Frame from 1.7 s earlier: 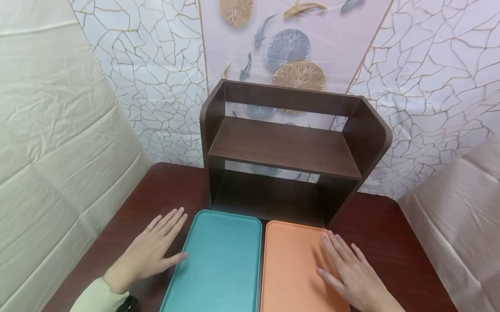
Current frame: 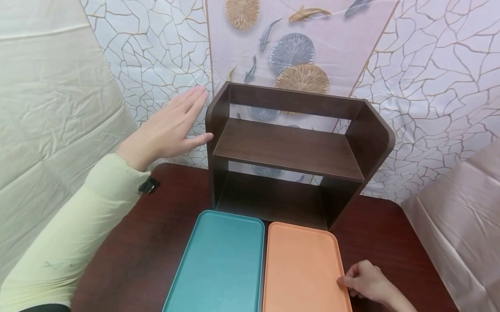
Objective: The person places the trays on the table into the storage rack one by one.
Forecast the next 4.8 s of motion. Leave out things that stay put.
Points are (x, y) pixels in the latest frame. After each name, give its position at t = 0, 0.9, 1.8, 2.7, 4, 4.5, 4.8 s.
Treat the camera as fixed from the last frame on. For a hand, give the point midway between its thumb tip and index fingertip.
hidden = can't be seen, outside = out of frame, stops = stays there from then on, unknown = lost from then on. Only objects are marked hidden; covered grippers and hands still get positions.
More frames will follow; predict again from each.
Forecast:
orange tray: (305, 279) (305, 279) (306, 279) (307, 279) (307, 265) (304, 254) (302, 249)
right hand: (345, 280) (347, 282) (347, 282) (346, 281) (348, 267) (348, 257) (348, 251)

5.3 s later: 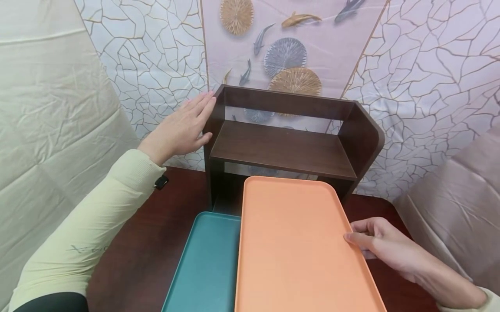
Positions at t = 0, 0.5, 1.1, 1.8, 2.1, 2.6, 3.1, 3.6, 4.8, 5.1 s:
orange tray: (296, 237) (295, 216) (281, 185) (267, 159) (262, 150) (254, 148) stops
right hand: (342, 238) (342, 217) (322, 183) (307, 155) (301, 149) (293, 147) (290, 147) (291, 149) (301, 158) (306, 176)

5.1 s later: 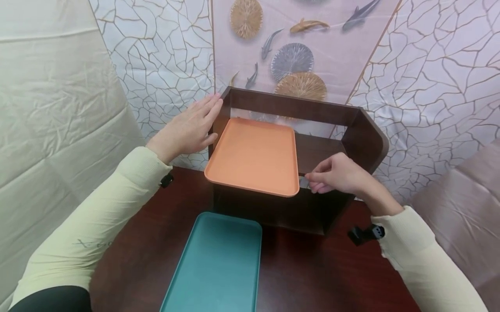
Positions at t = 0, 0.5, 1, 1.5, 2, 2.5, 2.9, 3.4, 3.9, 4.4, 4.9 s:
teal tray: (216, 270) (216, 270) (216, 270) (216, 270) (216, 270) (217, 269) (221, 269) (228, 267) (238, 261) (249, 252) (252, 232)
right hand: (310, 179) (307, 216) (292, 247) (275, 263) (263, 271) (261, 274) (265, 272) (270, 269) (283, 262) (288, 253) (289, 234)

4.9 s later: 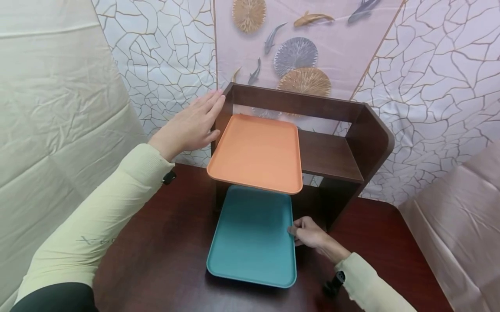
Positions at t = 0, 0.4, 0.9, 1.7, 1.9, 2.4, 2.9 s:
teal tray: (255, 230) (253, 218) (253, 208) (249, 205) stops
right hand: (292, 231) (291, 219) (287, 205) (284, 197) (284, 198) (284, 203) (284, 203)

